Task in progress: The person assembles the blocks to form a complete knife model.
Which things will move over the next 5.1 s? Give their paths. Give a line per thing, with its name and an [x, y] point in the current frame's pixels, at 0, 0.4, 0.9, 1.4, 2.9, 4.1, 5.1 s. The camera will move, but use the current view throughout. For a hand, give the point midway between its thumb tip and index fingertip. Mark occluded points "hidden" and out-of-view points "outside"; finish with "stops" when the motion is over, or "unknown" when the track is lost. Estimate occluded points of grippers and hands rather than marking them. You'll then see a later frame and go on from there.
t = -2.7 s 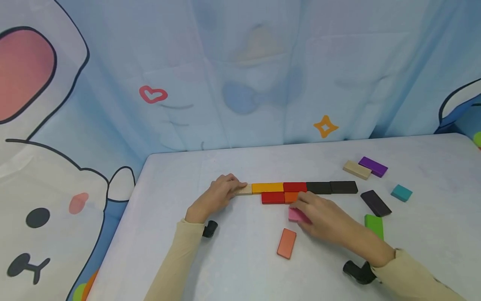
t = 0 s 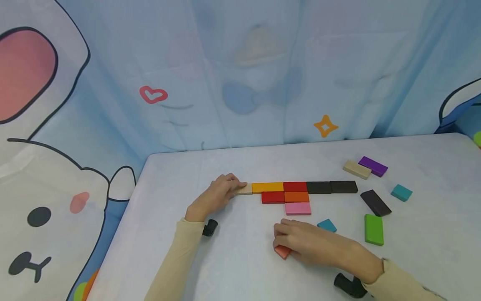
salmon orange rectangular block: [286, 247] [282, 236] [270, 206] stops
right hand: [294, 251] [288, 238] [278, 207] [277, 209] [280, 207] [364, 237] [376, 239]

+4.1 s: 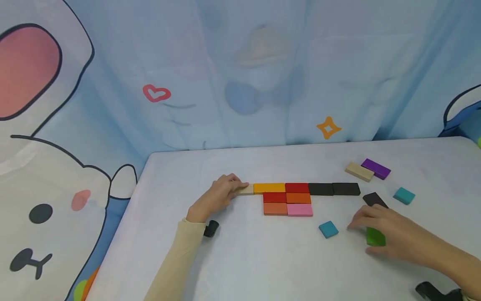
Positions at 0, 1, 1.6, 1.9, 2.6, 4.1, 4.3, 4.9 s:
green rectangular block: [376, 234] [379, 242] [312, 215] [283, 216] [274, 223] [276, 220] stops
left hand: [256, 188] [257, 188] [256, 188] [256, 188] [255, 189] [256, 188] [257, 188] [292, 206]
right hand: [365, 240] [378, 242] [316, 216] [288, 217] [282, 223] [307, 220] [321, 217] [370, 205]

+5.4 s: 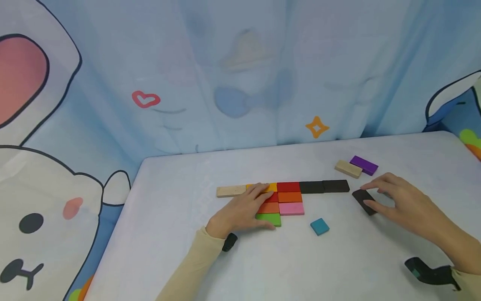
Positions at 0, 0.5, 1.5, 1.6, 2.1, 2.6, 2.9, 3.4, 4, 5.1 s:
dark brown rectangular block: [366, 201] [367, 199] [328, 196] [318, 196] [294, 216] stops
right hand: [374, 197] [373, 196] [333, 196] [322, 196] [300, 215] [301, 218] [299, 219] [299, 219] [299, 219] [356, 195]

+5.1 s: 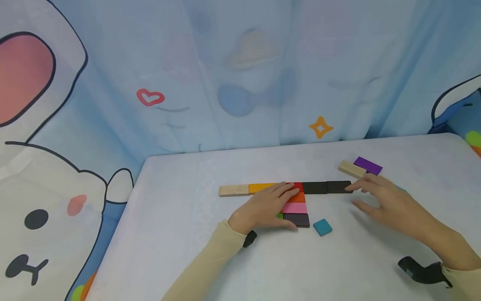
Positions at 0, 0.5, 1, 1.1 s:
right hand: [360, 197] [383, 171] [375, 165] [376, 165]

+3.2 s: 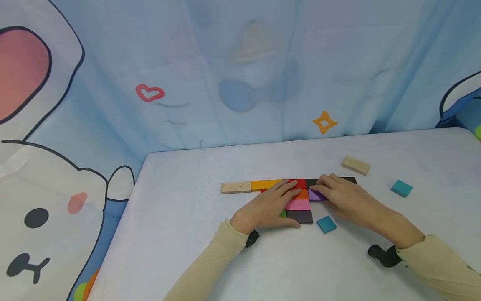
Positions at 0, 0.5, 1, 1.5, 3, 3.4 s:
right hand: [329, 194] [328, 198] [328, 197] [326, 196] [360, 163] [363, 163]

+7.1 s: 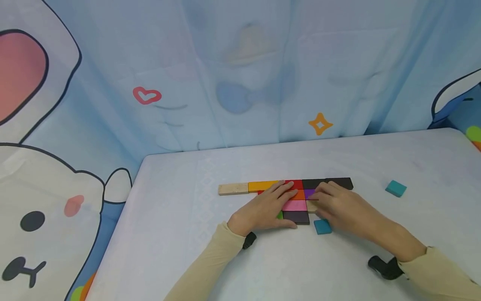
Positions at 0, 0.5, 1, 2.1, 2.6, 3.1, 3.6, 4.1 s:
teal square block: [396, 188] [396, 188] [396, 187] [350, 193] [339, 196] stops
right hand: [325, 205] [368, 185] [395, 186] [356, 194] [344, 197] stops

